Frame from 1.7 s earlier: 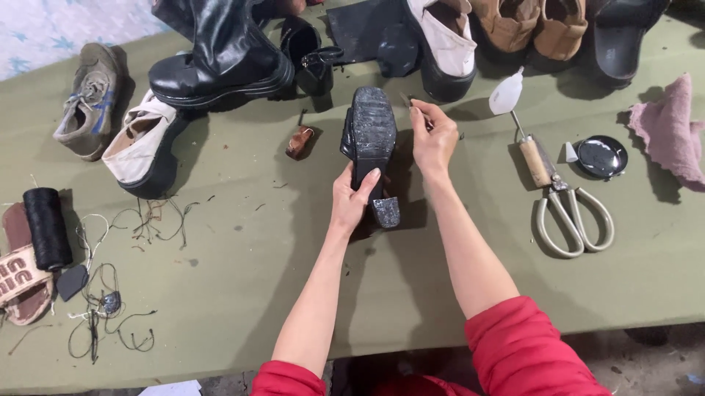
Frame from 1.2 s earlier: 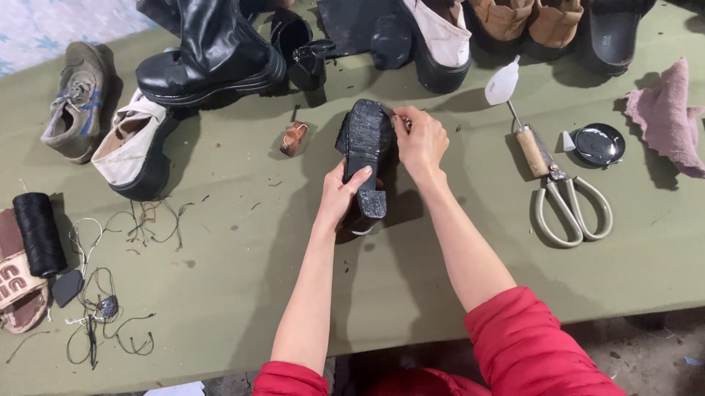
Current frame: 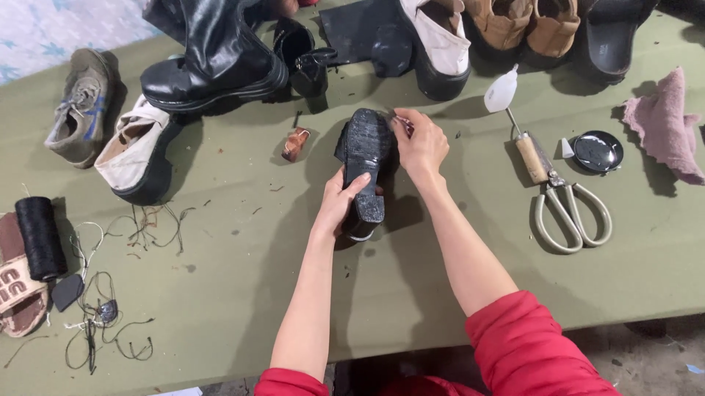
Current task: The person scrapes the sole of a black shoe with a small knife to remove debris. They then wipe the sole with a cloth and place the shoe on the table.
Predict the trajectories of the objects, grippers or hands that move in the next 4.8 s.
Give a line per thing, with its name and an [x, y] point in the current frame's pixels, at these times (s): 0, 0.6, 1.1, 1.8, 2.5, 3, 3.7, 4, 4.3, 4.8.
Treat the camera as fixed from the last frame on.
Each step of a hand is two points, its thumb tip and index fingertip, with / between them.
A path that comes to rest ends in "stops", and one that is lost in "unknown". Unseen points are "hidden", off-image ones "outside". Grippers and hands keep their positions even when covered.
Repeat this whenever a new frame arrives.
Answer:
black block-heeled sandal: [365, 165] [366, 164] [368, 164] [363, 166] [364, 163] [362, 159] [347, 146] [342, 144] stops
pink thread snips: [403, 123] [394, 121] [403, 120] [389, 128] [391, 127] [373, 125] [382, 118] [355, 127] [360, 127] [367, 125]
left hand: [372, 176]/[368, 173] [383, 177]/[378, 173] [383, 177]/[378, 175] [384, 177]/[378, 177] [383, 174]/[377, 174] [375, 171]/[373, 170] [358, 162]/[356, 160] [358, 165]/[358, 166] [355, 164]/[354, 159] [357, 163]/[354, 159]
right hand: [397, 124]/[398, 116] [388, 123]/[390, 115] [395, 122]/[397, 112] [384, 129]/[384, 121] [388, 128]/[387, 121] [370, 128]/[368, 115] [376, 122]/[373, 110] [350, 129]/[345, 116] [356, 128]/[353, 118] [362, 129]/[359, 116]

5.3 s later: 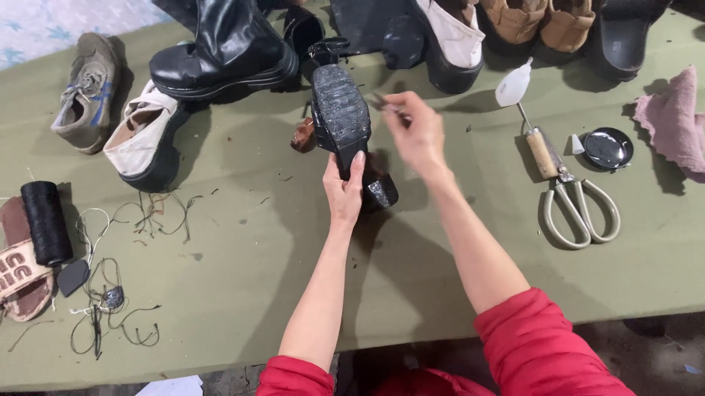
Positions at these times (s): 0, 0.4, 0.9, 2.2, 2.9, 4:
pink thread snips: [394, 111] [394, 112] [397, 109] [402, 109] [378, 122] [359, 127]
right hand: [385, 114]/[381, 99] [383, 114]/[379, 101] [389, 112]/[387, 99] [391, 114]/[387, 101] [374, 131]/[368, 115] [362, 128]/[356, 111]

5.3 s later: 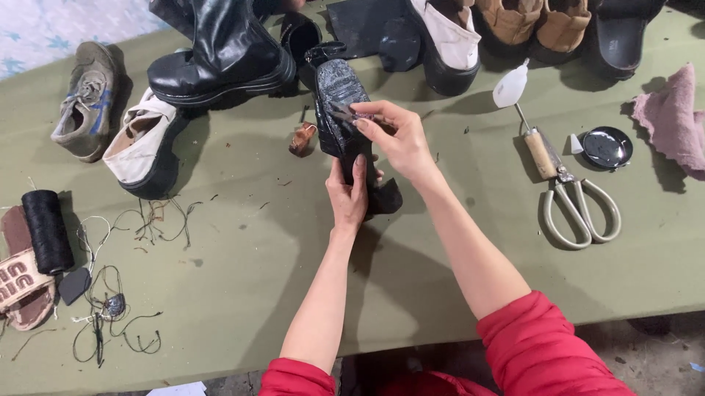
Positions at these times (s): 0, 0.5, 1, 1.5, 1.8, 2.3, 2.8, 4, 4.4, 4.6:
black block-heeled sandal: [348, 132] [350, 131] [359, 130] [366, 130] [373, 132] [378, 132] [372, 132] [351, 133] [352, 135] [344, 129]
pink thread snips: [361, 118] [394, 107] [413, 97] [403, 93] [409, 86] [431, 84] [395, 92] [384, 105] [369, 116] [388, 105]
left hand: [361, 156]/[365, 156] [360, 156]/[365, 155] [362, 159]/[365, 156] [374, 162]/[380, 162] [379, 166]/[378, 163] [381, 166]/[380, 166] [377, 164]/[379, 167] [360, 156]/[366, 156] [355, 159]/[361, 160] [350, 155]/[357, 153]
right hand: [361, 118]/[358, 102] [382, 108]/[380, 94] [404, 98]/[403, 84] [394, 93]/[396, 76] [409, 89]/[406, 73] [425, 87]/[425, 76] [394, 93]/[393, 78] [381, 106]/[378, 89] [364, 120]/[364, 104] [387, 113]/[384, 93]

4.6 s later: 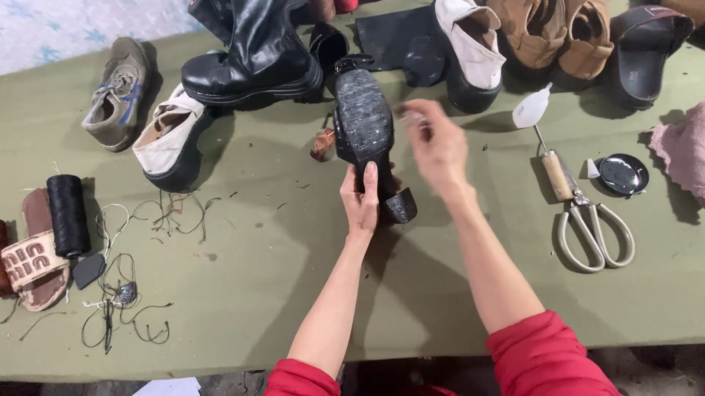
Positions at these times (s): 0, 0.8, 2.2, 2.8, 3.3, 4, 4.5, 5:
black block-heeled sandal: [368, 139] [366, 140] [356, 140] [357, 139] [360, 138] [372, 138] [389, 143] [399, 164]
pink thread snips: [413, 119] [388, 131] [399, 125] [417, 122] [423, 111] [432, 114] [405, 111] [458, 151]
left hand: [372, 164]/[378, 163] [367, 168]/[371, 160] [365, 167]/[370, 159] [365, 168]/[369, 158] [364, 170]/[368, 160] [373, 173]/[375, 167] [388, 174]/[394, 173] [391, 169]/[394, 172]
right hand: [411, 126]/[410, 107] [389, 135]/[387, 119] [395, 133]/[395, 116] [406, 126]/[407, 113] [418, 119]/[419, 108] [423, 113]/[427, 104] [408, 116]/[412, 105] [458, 152]/[461, 149]

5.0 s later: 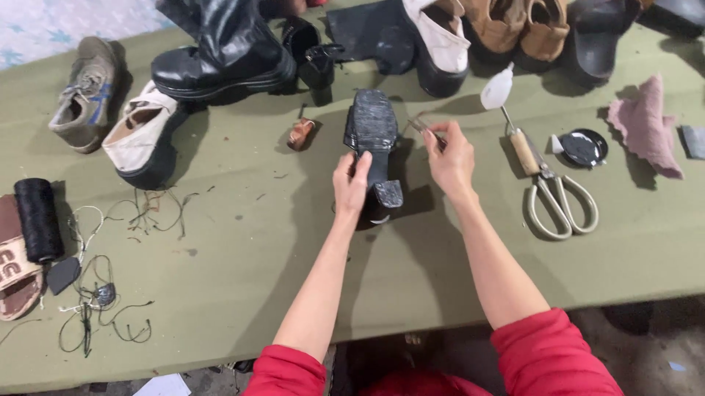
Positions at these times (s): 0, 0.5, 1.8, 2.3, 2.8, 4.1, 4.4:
black block-heeled sandal: [373, 147] [369, 157] [375, 169] [375, 169] [375, 169] [370, 157] [369, 154]
pink thread snips: [430, 132] [421, 155] [421, 155] [421, 155] [420, 150] [436, 151] [436, 151]
wooden-handled awl: [523, 151] [523, 151] [507, 148] stops
left hand: [366, 153]/[369, 157] [360, 160]/[351, 172] [361, 169]/[356, 180] [339, 167]/[339, 180] [347, 171]/[336, 162] [365, 184]/[343, 151] [367, 182]/[344, 152]
right hand: [429, 132]/[432, 129] [469, 145]/[468, 138] [505, 172]/[524, 159] [509, 176]/[512, 168] [421, 164]/[432, 153] [397, 179]/[394, 150] [397, 178]/[394, 147]

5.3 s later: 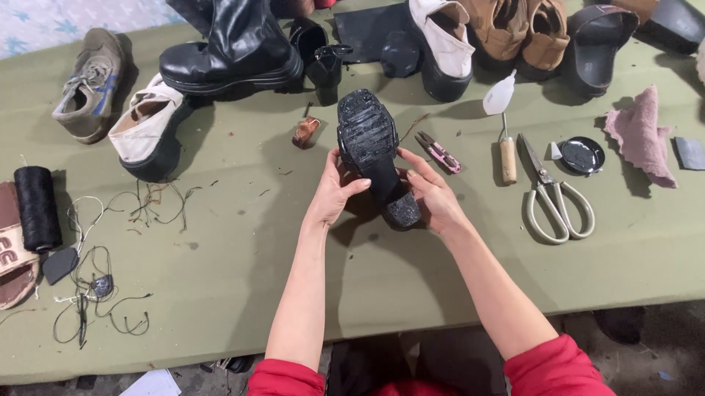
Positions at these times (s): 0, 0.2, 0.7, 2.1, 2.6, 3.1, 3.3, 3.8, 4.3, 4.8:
black block-heeled sandal: [374, 156] [376, 159] [382, 170] [386, 169] [391, 169] [388, 171] [385, 171] [375, 172] stops
pink cloth: [640, 136] [640, 136] [640, 136] [640, 136] [639, 122] [679, 103] [644, 133] stops
small copper-brown object: [306, 132] [306, 132] [306, 132] [306, 132] [306, 132] [306, 132] [306, 132] [305, 131] [359, 121] [581, 134]
left hand: [373, 182]/[350, 148] [373, 179]/[354, 152] [376, 183]/[355, 152] [378, 182]/[360, 152] [381, 183]/[370, 157] [377, 185]/[366, 153] [376, 184]/[362, 153] [308, 142]/[291, 128] [360, 141]/[348, 134] [359, 159]/[338, 138]
right hand: [409, 175]/[402, 151] [413, 176]/[402, 154] [551, 169]/[552, 146] [546, 147]/[546, 141] [639, 154]/[658, 139] [686, 119]/outside [546, 141]/[558, 119] [426, 173]/[421, 160] [438, 161]/[431, 150] [576, 134]/[576, 128]

